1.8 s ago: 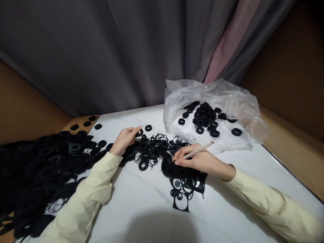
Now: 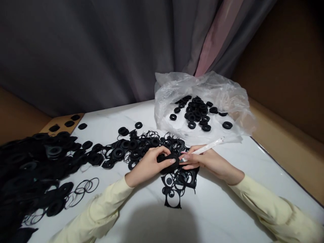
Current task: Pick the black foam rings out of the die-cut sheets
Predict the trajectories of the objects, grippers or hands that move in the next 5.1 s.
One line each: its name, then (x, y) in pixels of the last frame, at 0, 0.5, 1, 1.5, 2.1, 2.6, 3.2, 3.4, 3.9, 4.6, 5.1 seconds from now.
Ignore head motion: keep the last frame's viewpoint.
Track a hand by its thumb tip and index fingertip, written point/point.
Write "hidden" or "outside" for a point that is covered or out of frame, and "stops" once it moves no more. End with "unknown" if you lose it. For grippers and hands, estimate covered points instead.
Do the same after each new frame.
white pen-shaped craft knife: (204, 149) (205, 149) (204, 156) (202, 160) (200, 174) (208, 165) (211, 175) (206, 173) (201, 167) (214, 149) (206, 164)
small black die-cut foam piece: (171, 160) (171, 159) (171, 160) (172, 161) (171, 162) (170, 158) (173, 160) (174, 162) (178, 165) (174, 155) (172, 156)
left hand: (173, 160)/(171, 157) (174, 158)/(170, 158) (174, 159)/(171, 159) (176, 161)/(172, 161) (176, 164)/(173, 162) (173, 159)/(172, 153) (177, 164)/(176, 166) (179, 169)/(177, 173) (179, 171)/(179, 174) (166, 144)/(168, 148) (170, 150)/(163, 169)
right hand: (185, 156)/(187, 159) (185, 153)/(187, 157) (182, 155)/(182, 160) (182, 155)/(180, 163) (184, 162)/(178, 161) (184, 157)/(179, 161) (186, 162)/(179, 163) (185, 164)/(177, 164) (182, 159)/(181, 167) (189, 149)/(186, 154) (179, 163)/(175, 162)

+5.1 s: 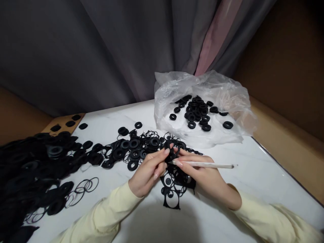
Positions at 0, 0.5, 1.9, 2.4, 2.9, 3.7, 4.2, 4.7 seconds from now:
white pen-shaped craft knife: (205, 165) (204, 187) (207, 154) (181, 155) (196, 154) (201, 147) (202, 150) (203, 149)
small black die-cut foam piece: (171, 156) (173, 161) (164, 165) hidden hidden hidden hidden hidden
black die-cut foam sheet: hidden hidden hidden (122, 182) (150, 175) (160, 173) stops
left hand: (169, 150)/(162, 169) (171, 153)/(173, 160) (151, 171)/(152, 147) (128, 177)/(133, 179) (162, 157)/(157, 164) (168, 156)/(168, 161) stops
right hand: (177, 163)/(173, 162) (183, 166)/(175, 164) (182, 154)/(183, 156) (149, 161)/(150, 161) (176, 155)/(177, 157) (180, 151)/(180, 155) stops

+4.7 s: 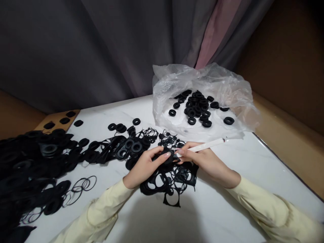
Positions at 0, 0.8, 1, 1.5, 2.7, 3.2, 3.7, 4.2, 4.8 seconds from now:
white pen-shaped craft knife: (204, 146) (203, 150) (202, 156) (198, 168) (210, 178) (197, 169) (193, 176) (195, 172) (205, 156)
left hand: (170, 153)/(167, 160) (169, 154)/(164, 160) (169, 155)/(161, 161) (171, 162)/(168, 165) (162, 157)/(160, 144) (160, 170)/(160, 155) (146, 183)/(154, 164) (105, 151)/(116, 141) (106, 135)/(106, 126)
right hand: (180, 151)/(180, 155) (180, 151)/(179, 157) (179, 153)/(177, 160) (180, 156)/(174, 162) (183, 161)/(174, 159) (180, 155)/(176, 158) (177, 162)/(171, 163) (181, 157)/(176, 158) (182, 149)/(179, 151)

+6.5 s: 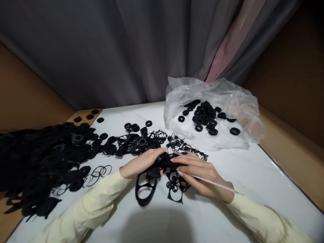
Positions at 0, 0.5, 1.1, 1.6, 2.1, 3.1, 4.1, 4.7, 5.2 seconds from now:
white pen-shaped craft knife: (210, 182) (200, 160) (206, 153) (207, 161) (207, 162) (206, 161) (202, 185) (198, 189) (215, 190)
black die-cut foam sheet: (153, 175) (163, 177) (165, 171) (166, 171) (167, 172) stops
left hand: (167, 147)/(171, 160) (176, 179)/(177, 161) (176, 163)/(175, 166) (175, 160)/(178, 167) (173, 159)/(179, 162) (173, 159)/(178, 163) (173, 159)/(174, 152) (173, 160)/(176, 158) (170, 159)/(163, 148)
right hand: (183, 173)/(175, 177) (183, 163)/(182, 166) (187, 152)/(186, 159) (183, 157)/(182, 165) (183, 158)/(182, 165) (183, 158)/(182, 165) (184, 164)/(176, 161) (182, 167)/(177, 163) (187, 164)/(179, 159)

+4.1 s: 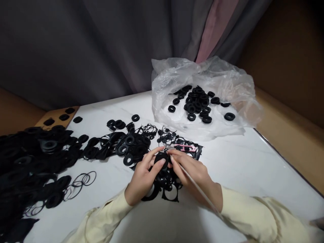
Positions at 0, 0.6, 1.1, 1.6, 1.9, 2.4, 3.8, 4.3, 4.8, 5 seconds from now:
white pen-shaped craft knife: (196, 187) (193, 191) (212, 195) (198, 204) (198, 188) (198, 153) (203, 159) (197, 170) (219, 171) (211, 204)
left hand: (163, 159)/(164, 150) (162, 162)/(167, 157) (159, 161)/(150, 149) (162, 160)/(151, 151) (164, 162)/(154, 152) (164, 167)/(156, 156) (168, 176)/(168, 166) (156, 165)/(155, 158) (155, 152)/(155, 148) (154, 152)/(155, 149)
right hand: (176, 165)/(166, 162) (174, 167)/(168, 163) (178, 166)/(168, 161) (173, 172)/(165, 163) (176, 166)/(168, 165) (175, 157)/(173, 162) (177, 158)/(174, 166) (177, 158)/(172, 164) (181, 156)/(174, 162) (172, 179)/(164, 183)

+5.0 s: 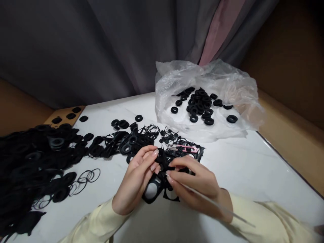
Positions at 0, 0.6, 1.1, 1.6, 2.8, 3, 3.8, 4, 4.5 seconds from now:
white pen-shaped craft knife: (213, 202) (207, 180) (200, 158) (199, 159) (194, 153) (195, 153) (198, 157) (198, 159) (198, 161)
left hand: (158, 151)/(158, 148) (160, 155)/(163, 146) (162, 155)/(162, 155) (162, 153)/(161, 158) (161, 151)/(159, 158) (161, 151)/(159, 158) (166, 165)/(157, 170) (165, 166)/(153, 177) (155, 147)/(150, 164)
right hand: (175, 178)/(167, 180) (177, 167)/(168, 168) (173, 160)/(172, 165) (173, 159)/(169, 154) (173, 156)/(175, 160) (174, 155)/(176, 158) (172, 159)/(173, 164) stops

